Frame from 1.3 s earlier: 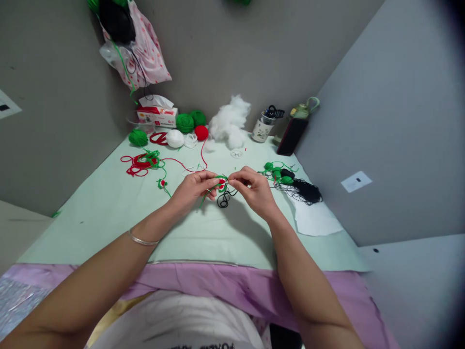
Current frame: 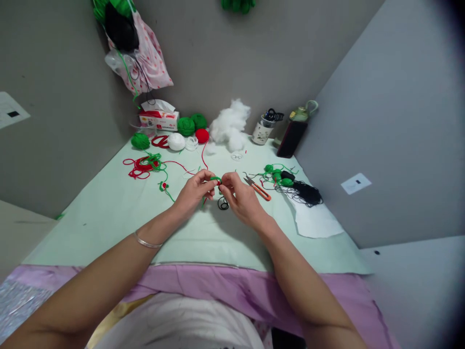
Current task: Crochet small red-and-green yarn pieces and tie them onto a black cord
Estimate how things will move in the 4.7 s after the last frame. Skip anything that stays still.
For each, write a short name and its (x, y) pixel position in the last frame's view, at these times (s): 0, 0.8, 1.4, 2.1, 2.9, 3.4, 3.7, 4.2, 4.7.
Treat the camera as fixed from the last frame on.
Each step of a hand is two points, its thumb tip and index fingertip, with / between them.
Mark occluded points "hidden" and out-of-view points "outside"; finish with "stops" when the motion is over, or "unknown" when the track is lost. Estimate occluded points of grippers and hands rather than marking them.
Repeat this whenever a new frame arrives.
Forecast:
small red-and-green crochet piece: (216, 180) (188, 161) (209, 175) (188, 163) (209, 174) (214, 179) (214, 180) (216, 180) (223, 189)
black yarn strand: (223, 203) (262, 161) (219, 188) (286, 227) (232, 209) (229, 211) (228, 211) (231, 211) (234, 212)
left hand: (220, 182)/(216, 182) (196, 162)/(189, 162) (213, 175)/(208, 176) (193, 164)/(188, 164) (211, 174)/(207, 171) (217, 179)/(212, 176) (218, 182)/(213, 178) (214, 183)/(217, 182) (224, 193)/(223, 188)
right hand: (222, 188)/(221, 185) (342, 146)/(339, 165) (219, 182)/(219, 180) (315, 209)/(301, 208) (229, 182)/(227, 184) (227, 187)/(224, 191) (227, 188)/(225, 192) (222, 188)/(221, 186) (226, 184)/(225, 188)

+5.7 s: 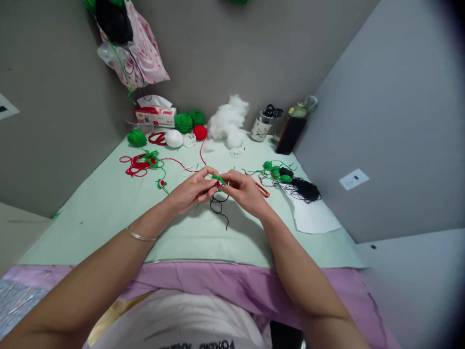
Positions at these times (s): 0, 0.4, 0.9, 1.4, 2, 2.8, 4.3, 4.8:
black yarn strand: (219, 206) (273, 168) (218, 206) (223, 198) (231, 196) (226, 203) stops
right hand: (220, 185)/(215, 183) (300, 152)/(298, 155) (226, 190)/(219, 185) (241, 173)/(241, 176) (242, 172)/(236, 173) (226, 180)/(222, 184) stops

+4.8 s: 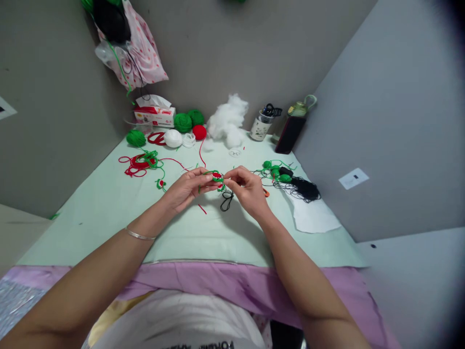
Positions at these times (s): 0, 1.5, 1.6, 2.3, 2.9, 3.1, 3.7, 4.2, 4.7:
small red-and-green crochet piece: (217, 177) (213, 180) (213, 181) (214, 179) (214, 177) (212, 178) (204, 168) (219, 181) (217, 186)
black yarn strand: (227, 201) (224, 204) (225, 205) (276, 165) (217, 190) (218, 189) (263, 205) (228, 213) (229, 214)
left hand: (214, 176)/(210, 177) (217, 184)/(215, 184) (217, 186)/(215, 186) unknown
right hand: (225, 180)/(224, 182) (220, 183)/(216, 185) (219, 184)/(216, 187) (355, 153)/(353, 162) (219, 180)/(217, 181) (222, 186)/(223, 189) (259, 177)/(253, 177) (223, 181)/(224, 184) (223, 180)/(222, 183)

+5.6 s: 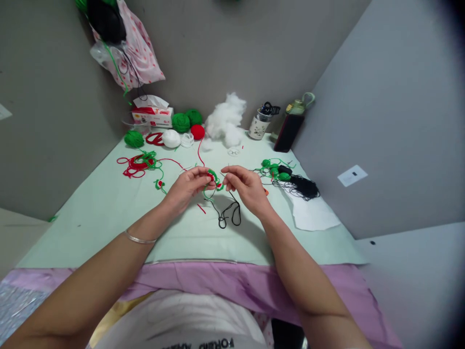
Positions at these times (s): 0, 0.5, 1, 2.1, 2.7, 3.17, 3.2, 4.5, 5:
small red-and-green crochet piece: (213, 176) (210, 176) (213, 179) (214, 180) (216, 181) (201, 171) (198, 168) (195, 166) (192, 164)
black yarn strand: (228, 213) (229, 214) (228, 214) (228, 213) (228, 213) (220, 209) (218, 208) (246, 182) (289, 173)
metal yarn needle: (223, 180) (216, 181) hidden hidden hidden (214, 174) (214, 174) hidden hidden
left hand: (215, 178)/(214, 174) (213, 177)/(209, 173) (217, 182)/(212, 178) (217, 181)/(213, 178) (217, 181)/(216, 178) (205, 173)/(201, 170) (201, 170)/(196, 168) (201, 169)/(194, 167) (195, 165)/(188, 163)
right hand: (226, 176)/(221, 174) (219, 184)/(220, 190) (220, 183)/(220, 190) (219, 181)/(217, 181) (221, 182)/(220, 181) (244, 163)/(242, 168) (255, 159)/(254, 165) (268, 162)/(270, 167) (312, 154)/(305, 170)

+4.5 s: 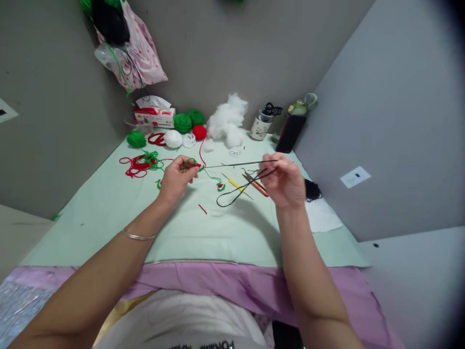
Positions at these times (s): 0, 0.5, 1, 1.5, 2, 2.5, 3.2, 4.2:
small red-and-green crochet piece: (196, 166) (193, 164) (207, 174) (209, 176) (213, 181) (216, 182) (212, 176) (215, 179)
black yarn strand: (247, 182) (291, 173) (223, 209) stops
left hand: (202, 169)/(196, 167) (196, 165)/(189, 163) (214, 178)/(207, 173) (215, 179)/(208, 176) (213, 183)/(212, 180) (211, 184)/(215, 187) (216, 179)/(210, 173) (214, 177)/(216, 175)
right hand: (270, 163)/(271, 168) (314, 155)/(307, 171) (223, 182)/(221, 184) (221, 185)/(219, 189) (216, 184)/(217, 187) (217, 186)/(214, 185) (221, 183)/(217, 181) (231, 181)/(223, 181)

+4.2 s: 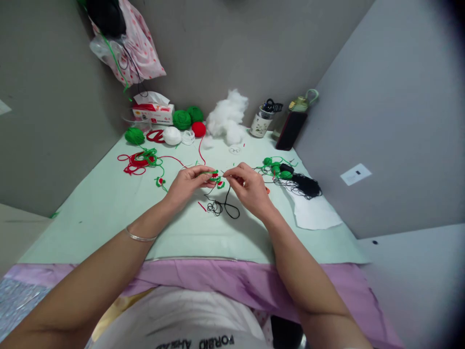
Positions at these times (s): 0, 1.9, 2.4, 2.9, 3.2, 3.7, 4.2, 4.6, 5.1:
small red-and-green crochet piece: (215, 176) (187, 159) (204, 169) (193, 163) (200, 166) (210, 173) stops
black yarn strand: (223, 206) hidden (214, 180) (220, 210) (226, 228) (222, 228) stops
orange thread snips: (257, 182) (257, 182) (257, 182) (257, 182) (257, 182) (251, 177) (245, 171) (228, 178) (227, 178)
metal yarn needle: (222, 175) hidden hidden hidden hidden (216, 210) stops
left hand: (214, 174)/(215, 172) (189, 159)/(183, 158) (209, 171)/(205, 170) (198, 163)/(191, 162) (203, 165)/(196, 164) (214, 175)/(208, 171) stops

